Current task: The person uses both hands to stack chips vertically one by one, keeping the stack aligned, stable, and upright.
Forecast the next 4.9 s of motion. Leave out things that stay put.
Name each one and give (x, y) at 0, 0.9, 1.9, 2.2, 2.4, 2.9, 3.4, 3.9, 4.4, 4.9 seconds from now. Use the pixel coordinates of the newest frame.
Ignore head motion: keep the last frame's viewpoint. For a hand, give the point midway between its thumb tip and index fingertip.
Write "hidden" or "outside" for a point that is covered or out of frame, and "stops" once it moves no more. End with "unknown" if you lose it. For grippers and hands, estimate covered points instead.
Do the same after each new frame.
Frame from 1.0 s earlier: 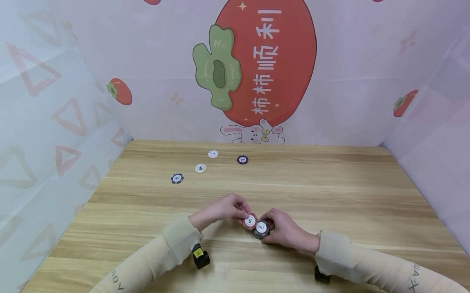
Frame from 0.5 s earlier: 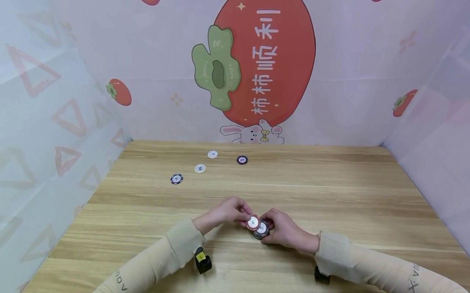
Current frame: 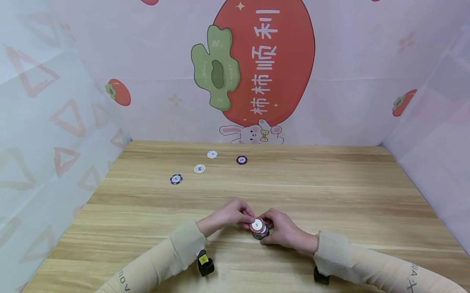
purple poker chip: (242, 160) (242, 160) (242, 160) (242, 160) (242, 160) (242, 160) (244, 161) (244, 163) (242, 167) (242, 171)
left hand: (251, 223) (254, 224) (241, 183) (240, 170) (241, 165) (241, 158) (242, 162) (240, 164) (240, 166) (241, 169)

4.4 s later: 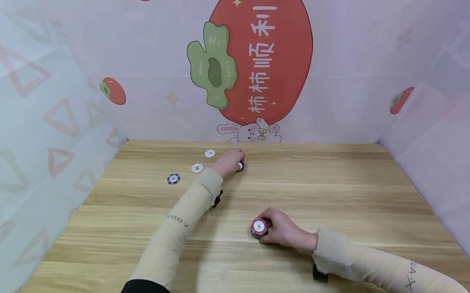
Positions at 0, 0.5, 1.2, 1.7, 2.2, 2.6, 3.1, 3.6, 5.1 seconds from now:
purple poker chip: (239, 166) (240, 170) (236, 181) (236, 189) (237, 198) (239, 205) (244, 212) (249, 218) (259, 226)
left hand: (238, 165) (238, 168) (235, 179) (236, 188) (236, 197) (237, 201) (240, 208) (245, 214) (252, 221)

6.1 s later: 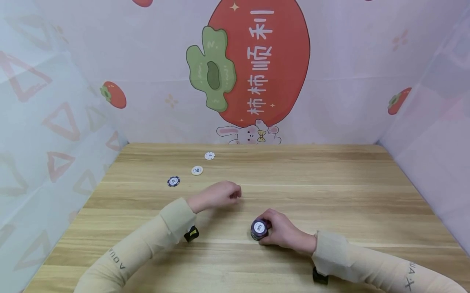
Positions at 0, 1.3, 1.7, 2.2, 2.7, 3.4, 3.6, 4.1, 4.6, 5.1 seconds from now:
white poker chip with dotted rim: (209, 155) (209, 155) (209, 155) (209, 155) (210, 158) (212, 162) (212, 163) (215, 165) (223, 170) (231, 180)
left hand: (235, 200) (217, 154) (211, 150) (210, 155) (210, 158) (208, 160) (208, 160) (212, 162) (221, 169) (232, 179)

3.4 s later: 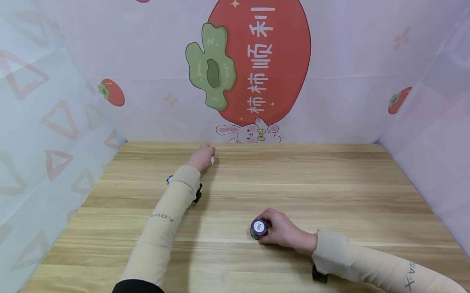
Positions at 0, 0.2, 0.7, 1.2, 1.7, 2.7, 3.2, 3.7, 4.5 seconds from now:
white poker chip with dotted rim: (211, 160) (211, 162) (215, 164) (223, 169) (230, 179) (237, 203) (242, 211) (247, 217) (254, 223)
left hand: (207, 159) (207, 159) (211, 161) (221, 168) (231, 178) (238, 202) (241, 208) (244, 213) (249, 219)

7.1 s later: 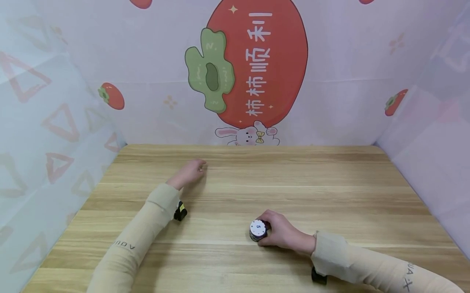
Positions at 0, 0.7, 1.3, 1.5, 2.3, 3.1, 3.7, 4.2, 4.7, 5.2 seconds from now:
cream 50 poker chip: hidden (199, 171) (199, 172) (199, 174) (208, 184) (223, 197) (234, 206) (240, 211) (248, 218) (252, 222)
left hand: (201, 167) (196, 170) (194, 170) (196, 171) (206, 181) (223, 196) (231, 203) (238, 207) (244, 215) (248, 219)

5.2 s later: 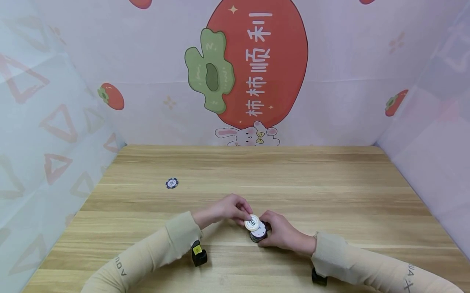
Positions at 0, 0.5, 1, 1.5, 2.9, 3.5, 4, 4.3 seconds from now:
left hand: (248, 219) (251, 224) (252, 225) (249, 220) (182, 176) (170, 181) stops

